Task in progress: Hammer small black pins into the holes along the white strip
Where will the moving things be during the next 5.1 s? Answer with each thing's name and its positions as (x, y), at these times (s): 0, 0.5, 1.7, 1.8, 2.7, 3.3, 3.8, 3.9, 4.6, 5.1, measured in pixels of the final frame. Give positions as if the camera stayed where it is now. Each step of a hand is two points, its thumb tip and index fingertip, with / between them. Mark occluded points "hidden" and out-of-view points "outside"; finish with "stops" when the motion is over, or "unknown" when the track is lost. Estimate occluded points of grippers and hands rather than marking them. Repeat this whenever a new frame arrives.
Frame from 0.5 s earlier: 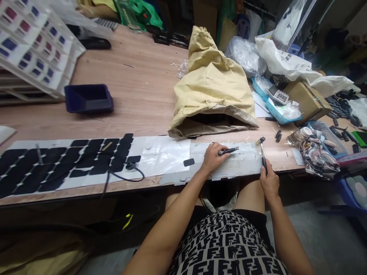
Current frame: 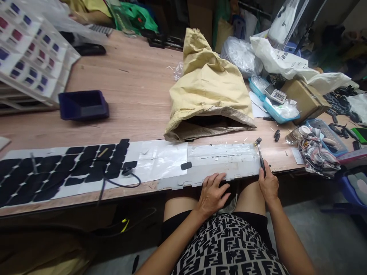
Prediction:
small hammer with black handle: (261, 159) (261, 158) (261, 160) (258, 161) (234, 164) (261, 160) stops
left hand: (229, 190)/(230, 185) (208, 122)/(204, 123) (225, 152)/(225, 149) (225, 152)/(225, 149) (225, 151)/(226, 150) (225, 153)/(226, 150) (227, 195)/(231, 189) (231, 187)/(233, 179) (216, 125)/(215, 122) (225, 151)/(226, 149)
right hand: (262, 169)/(266, 161) (262, 170)/(266, 162) (262, 172)/(264, 164) (259, 174)/(261, 165) (241, 178)/(239, 167) (262, 172)/(266, 165) stops

